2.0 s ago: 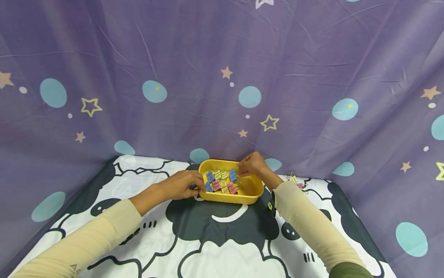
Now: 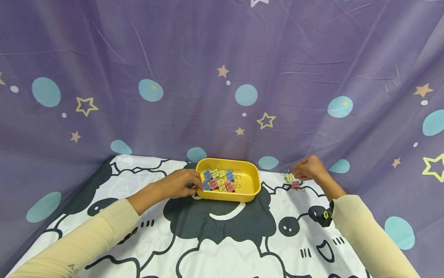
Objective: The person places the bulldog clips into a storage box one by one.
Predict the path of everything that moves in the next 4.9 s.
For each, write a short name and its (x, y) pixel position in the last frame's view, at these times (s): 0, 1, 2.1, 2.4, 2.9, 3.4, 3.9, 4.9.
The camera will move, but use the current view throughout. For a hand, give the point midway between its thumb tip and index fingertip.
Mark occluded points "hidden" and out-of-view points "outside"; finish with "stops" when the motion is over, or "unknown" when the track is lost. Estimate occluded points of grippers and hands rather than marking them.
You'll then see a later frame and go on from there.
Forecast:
pink bulldog clip: (296, 185) (295, 184) (296, 184) (297, 182) (292, 171) (280, 163) (262, 163) (245, 173)
right hand: (289, 171) (298, 179) (298, 180) (298, 178) (293, 167) (283, 158) (265, 158) (244, 168)

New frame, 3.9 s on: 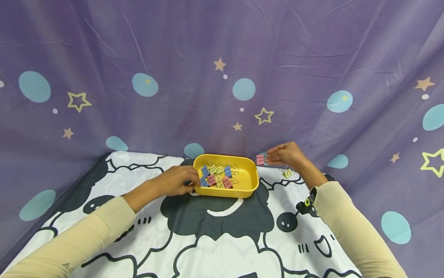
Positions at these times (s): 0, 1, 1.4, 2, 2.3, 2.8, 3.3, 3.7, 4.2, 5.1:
pink bulldog clip: (260, 159) (243, 170) (237, 173) stops
yellow bulldog clip: (287, 173) (287, 173) (287, 173) (287, 173) (287, 173) (287, 174) (289, 178) (290, 183) (283, 186) (264, 164)
right hand: (263, 154) (242, 164) (240, 164) (263, 157) (275, 161) (278, 164) (282, 170) (284, 174) (283, 179) (265, 158)

